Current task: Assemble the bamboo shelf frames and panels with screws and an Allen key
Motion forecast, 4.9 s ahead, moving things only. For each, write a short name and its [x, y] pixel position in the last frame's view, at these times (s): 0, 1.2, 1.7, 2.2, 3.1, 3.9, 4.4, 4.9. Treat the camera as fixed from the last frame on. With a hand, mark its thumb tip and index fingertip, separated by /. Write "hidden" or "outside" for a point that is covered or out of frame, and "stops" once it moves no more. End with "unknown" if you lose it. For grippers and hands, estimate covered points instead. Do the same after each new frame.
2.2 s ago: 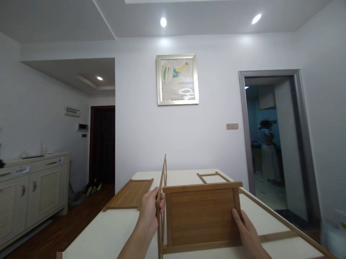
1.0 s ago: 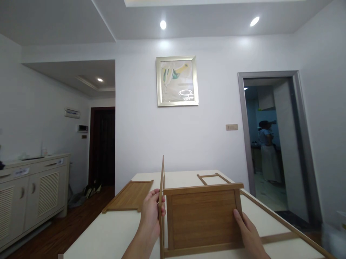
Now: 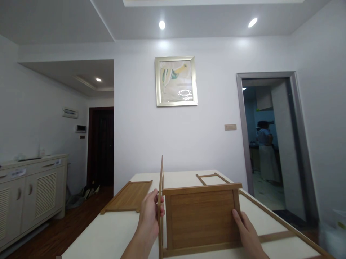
right hand: [232, 210]/[237, 220] [234, 208]/[231, 209] stops

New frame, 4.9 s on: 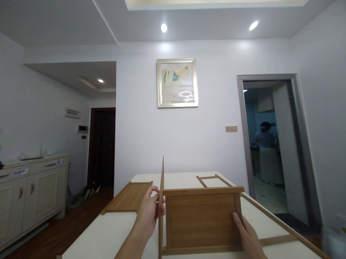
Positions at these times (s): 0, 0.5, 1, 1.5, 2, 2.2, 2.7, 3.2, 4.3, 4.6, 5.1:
left hand: [162, 193]/[159, 191] [161, 189]/[160, 194] [162, 187]/[161, 194] [161, 189]/[159, 191] [160, 187]/[159, 194] [160, 187]/[160, 194] [161, 188]/[159, 195] [159, 188]/[158, 192] [157, 206]/[156, 202] outside outside
right hand: [233, 212]/[231, 211] [233, 213]/[230, 210] [233, 213]/[230, 211] [232, 214]/[230, 213] [232, 213]/[229, 211] [232, 213]/[229, 212] [231, 214]/[229, 218] [231, 214]/[229, 217] [230, 214]/[229, 216] [231, 215]/[231, 220] [231, 215]/[229, 216]

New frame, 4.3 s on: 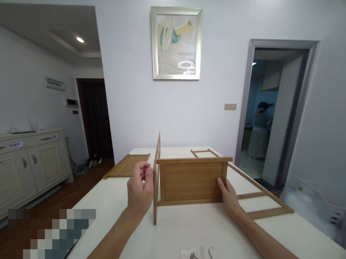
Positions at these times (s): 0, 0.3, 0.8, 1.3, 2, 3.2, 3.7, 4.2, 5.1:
left hand: [153, 170]/[152, 168] [187, 235]/[195, 239] [192, 252]/outside [192, 247]/[195, 249] [145, 238]/[148, 237] unknown
right hand: [219, 178]/[217, 180] [219, 179]/[218, 182] [219, 179]/[217, 180] [218, 179]/[217, 180] [218, 188]/[217, 179] [221, 189]/[219, 181] stops

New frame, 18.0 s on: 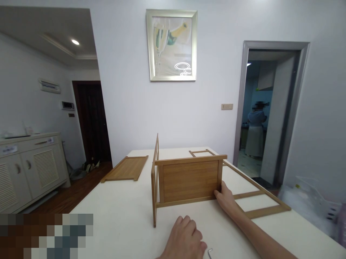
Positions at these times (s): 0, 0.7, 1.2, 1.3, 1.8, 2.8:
silver Allen key: [210, 254] [172, 246] [142, 239] [140, 218] [147, 205] [148, 205]
left hand: [202, 240]/[200, 240] [208, 235]/[209, 230] [149, 221]/[151, 222] [141, 207]/[141, 209] [141, 200]/[144, 200] [141, 201]/[145, 201]

